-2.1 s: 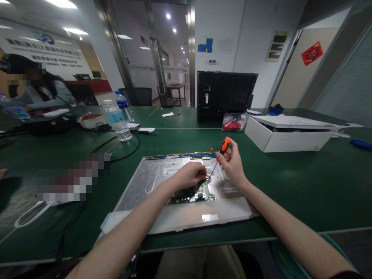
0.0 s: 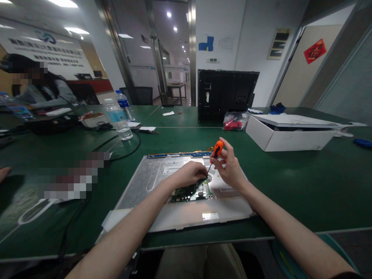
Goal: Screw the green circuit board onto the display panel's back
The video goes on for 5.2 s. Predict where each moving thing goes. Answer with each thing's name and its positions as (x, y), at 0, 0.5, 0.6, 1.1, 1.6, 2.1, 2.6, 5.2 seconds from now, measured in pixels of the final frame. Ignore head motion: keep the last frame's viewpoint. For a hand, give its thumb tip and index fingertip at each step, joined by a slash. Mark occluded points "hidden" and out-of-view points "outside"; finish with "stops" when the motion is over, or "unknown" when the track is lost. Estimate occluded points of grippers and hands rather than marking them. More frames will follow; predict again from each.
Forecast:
orange and black screwdriver: (217, 151) (212, 151) (208, 150) (213, 149) (211, 149) (211, 150) (211, 151) hidden
right hand: (212, 159)/(219, 136) (204, 158)/(211, 136) (200, 158)/(204, 136) (209, 157)/(214, 134) (208, 157)/(213, 136) stops

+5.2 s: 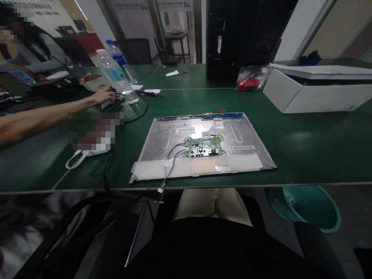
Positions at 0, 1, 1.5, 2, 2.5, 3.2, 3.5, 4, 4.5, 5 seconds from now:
orange and black screwdriver: hidden hidden hidden (277, 96) (231, 102) (230, 105) (228, 107) (224, 109) stops

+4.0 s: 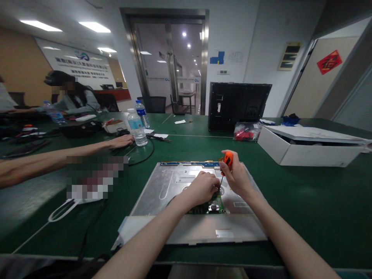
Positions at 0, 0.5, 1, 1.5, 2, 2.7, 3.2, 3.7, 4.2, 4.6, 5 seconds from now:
right hand: (221, 161)/(222, 155) (222, 161)/(222, 155) (218, 163)/(222, 149) (220, 164)/(220, 148) (221, 164)/(220, 148) (219, 163)/(220, 150) stops

